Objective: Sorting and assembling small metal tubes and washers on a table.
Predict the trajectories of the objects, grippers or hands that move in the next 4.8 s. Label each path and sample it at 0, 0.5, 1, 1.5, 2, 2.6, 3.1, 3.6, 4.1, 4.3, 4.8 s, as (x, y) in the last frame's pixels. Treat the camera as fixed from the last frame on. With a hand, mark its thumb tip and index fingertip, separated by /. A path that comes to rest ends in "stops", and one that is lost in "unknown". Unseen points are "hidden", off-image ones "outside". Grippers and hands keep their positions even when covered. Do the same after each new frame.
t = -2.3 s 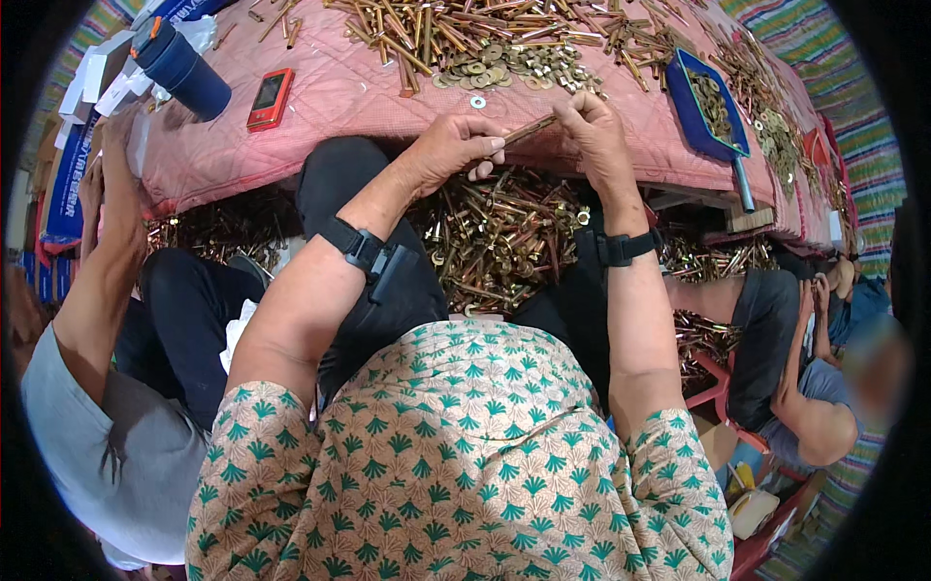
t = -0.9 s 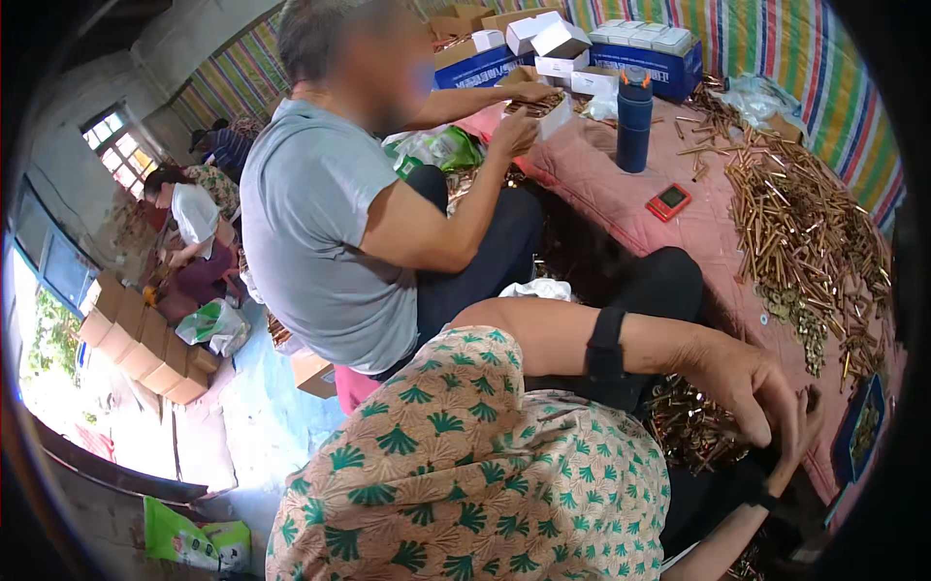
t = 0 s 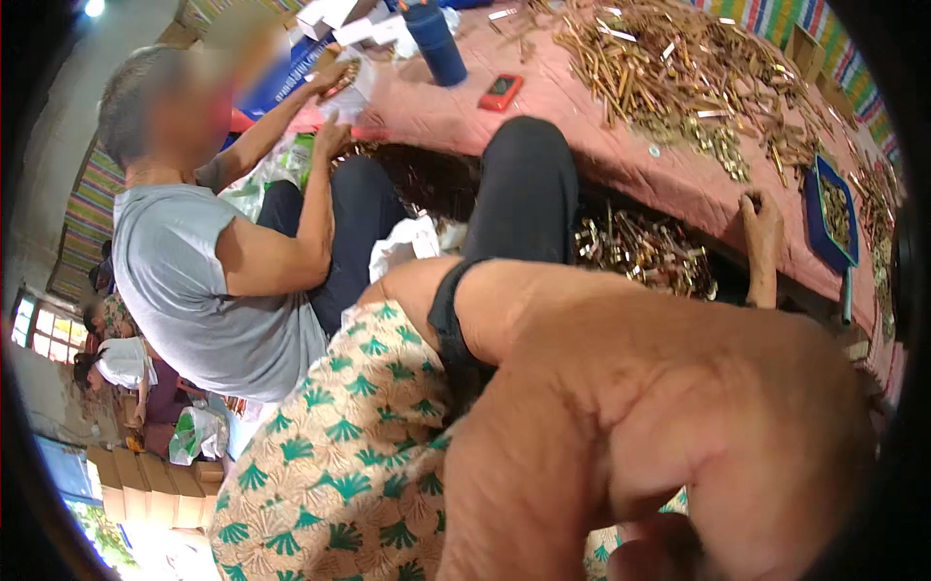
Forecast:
bunch of long brass bolts: hidden hidden hidden hidden hidden hidden hidden (624, 89) (648, 125) stops
left hand: (480, 550)/outside (428, 507)/(455, 546) (459, 425)/(460, 468) (499, 371)/(485, 421) (667, 197)/(665, 197) (620, 111)/(602, 112) (624, 103)/(610, 99) (623, 116)/(612, 119) (626, 138)/(628, 115) (621, 136)/(615, 120) (622, 128)/(620, 117)

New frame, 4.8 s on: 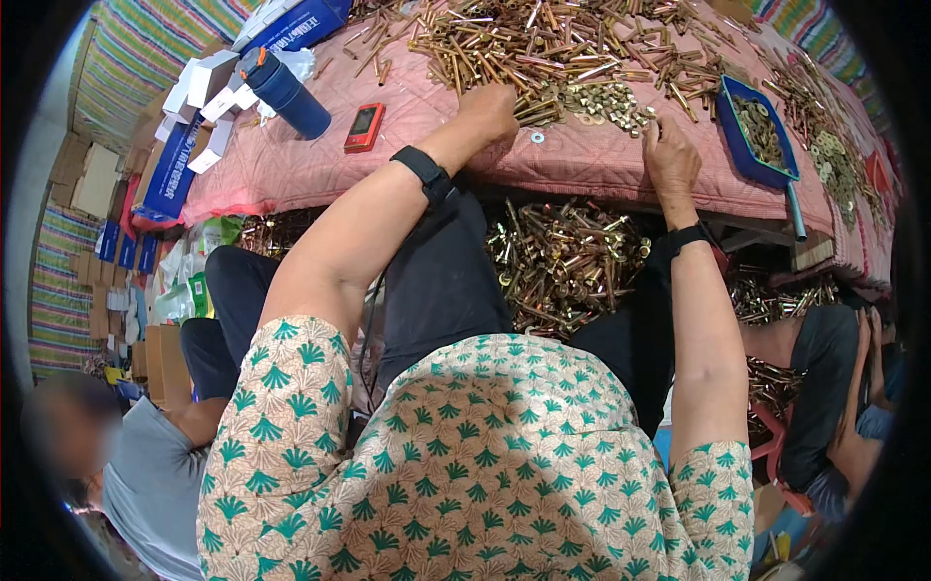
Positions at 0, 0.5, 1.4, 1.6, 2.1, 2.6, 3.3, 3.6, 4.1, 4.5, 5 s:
long brass bolt: hidden (569, 103) (584, 148) (582, 146) (548, 127) (571, 133) (573, 129) (553, 128) (576, 129) stops
long brass bolt: hidden hidden (579, 140) (578, 140) (539, 125) (556, 134) (558, 131) (542, 123) (559, 133) (555, 129) (554, 127)
bunch of long brass bolts: (535, 109) (530, 111) (518, 116) stops
metal sleeve tube: hidden hidden hidden hidden hidden hidden hidden hidden hidden (610, 72) (614, 99)
small brass washer: hidden hidden hidden hidden hidden (596, 117) (589, 109) (558, 111) (580, 126) (573, 121) (574, 120)
left hand: (506, 119)/(501, 107) (579, 114)/(572, 102) (567, 156)/(564, 139) (564, 153)/(561, 138) (541, 146)/(544, 147) (559, 155)/(563, 151) (563, 149)/(570, 155) (552, 139)/(558, 147) (563, 149)/(566, 155) (558, 148)/(563, 152) (556, 148)/(560, 148)
right hand: (654, 123)/(661, 128) (655, 123)/(662, 128) (657, 126)/(663, 130) (654, 124)/(661, 128) (615, 121)/(617, 112) (597, 120)/(603, 111) (593, 113)/(594, 109) (596, 94)/(594, 85) (619, 85)/(604, 68) (622, 80)/(618, 74) (632, 89)/(631, 89)

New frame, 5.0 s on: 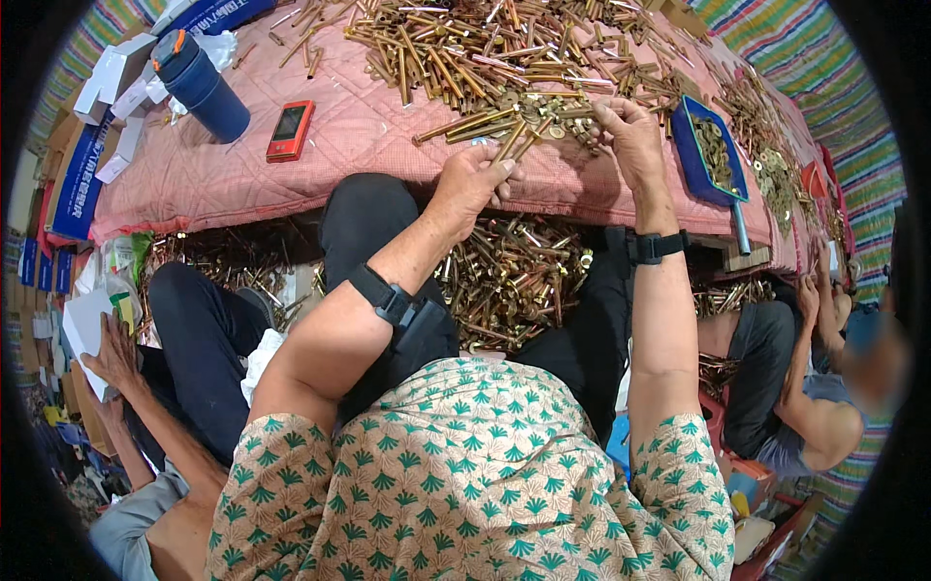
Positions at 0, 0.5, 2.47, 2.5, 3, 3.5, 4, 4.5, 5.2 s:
long brass bolt: (529, 141) (535, 146) (542, 174) (542, 174) (541, 177) (535, 176) (527, 159) (496, 134) (527, 144)
long brass bolt: (511, 139) (512, 146) (523, 166) (523, 166) (522, 166) (518, 152) (503, 139) (476, 127) (499, 137)
metal sleeve tube: (576, 113) (580, 128) (588, 155) (588, 156) (575, 161) (561, 166) (533, 156) (497, 131) (528, 142)
small brass washer: (534, 134) (540, 143) (547, 169) (546, 170) (545, 174) hidden hidden hidden hidden
left hand: (512, 163)/(514, 162) (514, 167)/(517, 160) (517, 188)/(517, 192) (517, 188)/(517, 193) (518, 186)/(517, 189) (522, 172)/(525, 176) (515, 156)/(522, 159) (491, 141)/(498, 144) (511, 156)/(517, 159)
right hand: (598, 105)/(595, 104) (603, 116)/(599, 119) (610, 140)/(606, 147) (609, 141)/(606, 147) unknown

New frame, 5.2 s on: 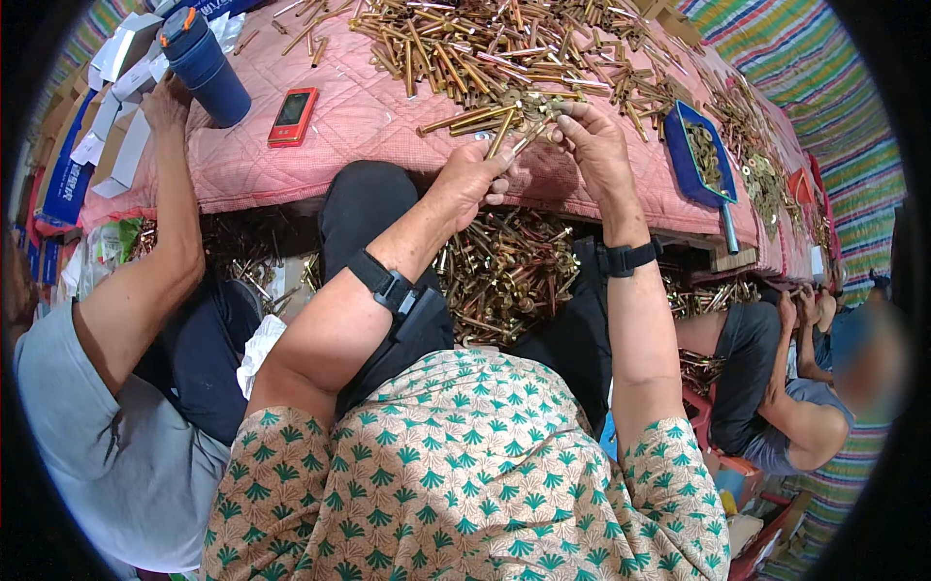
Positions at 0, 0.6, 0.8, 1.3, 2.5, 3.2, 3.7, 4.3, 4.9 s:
long brass bolt: (528, 139) (532, 145) (534, 147) (535, 148) (533, 160) (539, 175) (546, 216) hidden hidden
long brass bolt: (500, 132) (505, 134) (506, 136) (502, 137) (502, 146) (509, 158) (525, 180) (533, 176) (542, 74)
metal sleeve tube: (529, 138) (534, 143) (535, 145) (537, 146) (534, 159) (541, 173) (546, 216) hidden hidden
small brass nut: (554, 116) (559, 124) (560, 126) (561, 128) (553, 146) (563, 163) hidden hidden hidden
left hand: (512, 151)/(518, 154) (518, 156)/(521, 160) (518, 157)/(524, 160) (519, 161)/(521, 164) (517, 170)/(512, 175) (520, 184)/(516, 189) (530, 199)/(536, 197) (537, 195)/(543, 202) (540, 95)/(533, 99)
right hand: (562, 118)/(557, 108) (564, 125)/(559, 117) (565, 127)/(561, 121) (565, 131)/(560, 122) (555, 131)/(558, 142) (567, 158)/(569, 161) (591, 133)/(595, 132) (587, 104)/(589, 82) (626, 143)/(627, 136)

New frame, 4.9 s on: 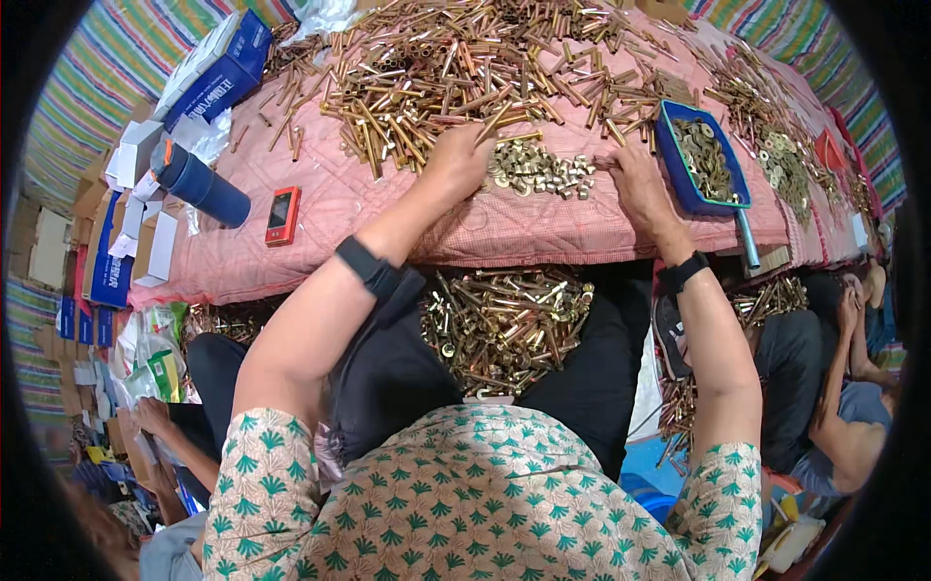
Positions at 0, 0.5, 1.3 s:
left hand: (495, 146)/(493, 150) (518, 137)/(516, 131) (527, 149)/(533, 140)

